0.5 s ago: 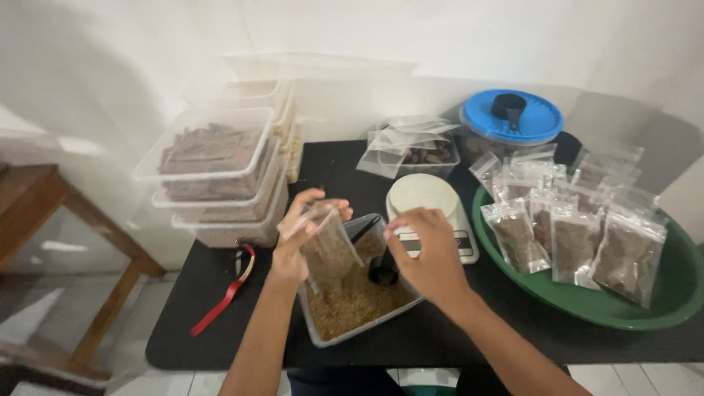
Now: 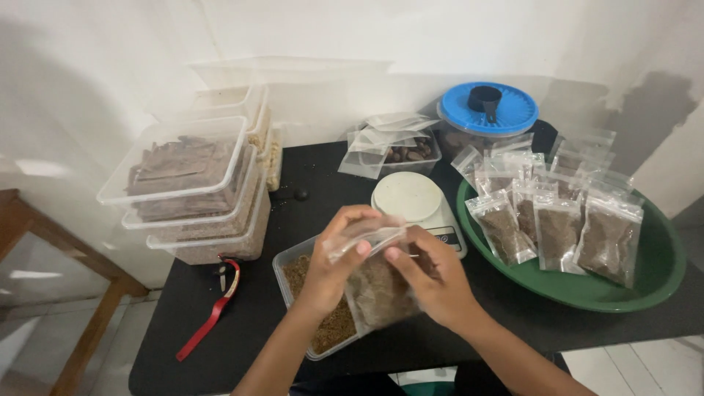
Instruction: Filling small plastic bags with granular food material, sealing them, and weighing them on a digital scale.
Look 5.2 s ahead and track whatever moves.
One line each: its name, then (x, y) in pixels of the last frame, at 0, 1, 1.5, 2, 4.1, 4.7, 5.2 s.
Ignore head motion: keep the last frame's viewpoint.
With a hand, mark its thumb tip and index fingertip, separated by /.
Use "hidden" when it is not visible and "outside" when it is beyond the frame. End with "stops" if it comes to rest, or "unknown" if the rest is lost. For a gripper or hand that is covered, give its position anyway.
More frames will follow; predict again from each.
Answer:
small clear zip bag of brown granules: (380, 280) (469, 246) (422, 192) (414, 199) (414, 199) (431, 197) (429, 173)
open clear tub of brown granules: (324, 299) (349, 280) (328, 237) (313, 215) stops
left hand: (371, 245)/(379, 218) (401, 319)/(388, 273) (366, 271)/(363, 248) (397, 267)/(391, 246) (428, 331)/(421, 337) (451, 216)/(434, 184) (443, 187)/(442, 133)
right hand: (388, 253)/(379, 249) (490, 203)/(488, 219) (452, 177)/(456, 165) (445, 202)/(454, 190) (440, 336)/(449, 349) (415, 301)/(433, 311) unknown

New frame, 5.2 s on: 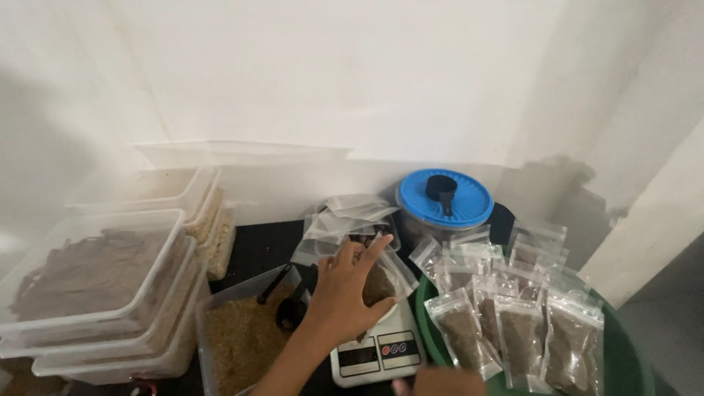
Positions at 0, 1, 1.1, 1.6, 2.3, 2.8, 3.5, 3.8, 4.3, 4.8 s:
small clear zip bag of brown granules: (382, 283) (338, 343) (338, 344) (334, 329) (346, 325) (343, 341) (338, 338) (334, 330) (220, 296) (206, 307)
left hand: (397, 300)/(395, 239) (340, 369)/(376, 271) (343, 368)/(380, 274) (336, 360)/(369, 274) (343, 355)/(375, 294) (353, 377)/(355, 329) (348, 372)/(354, 314) (338, 362)/(373, 274) (236, 302)/(210, 251) (229, 316)/(186, 273)

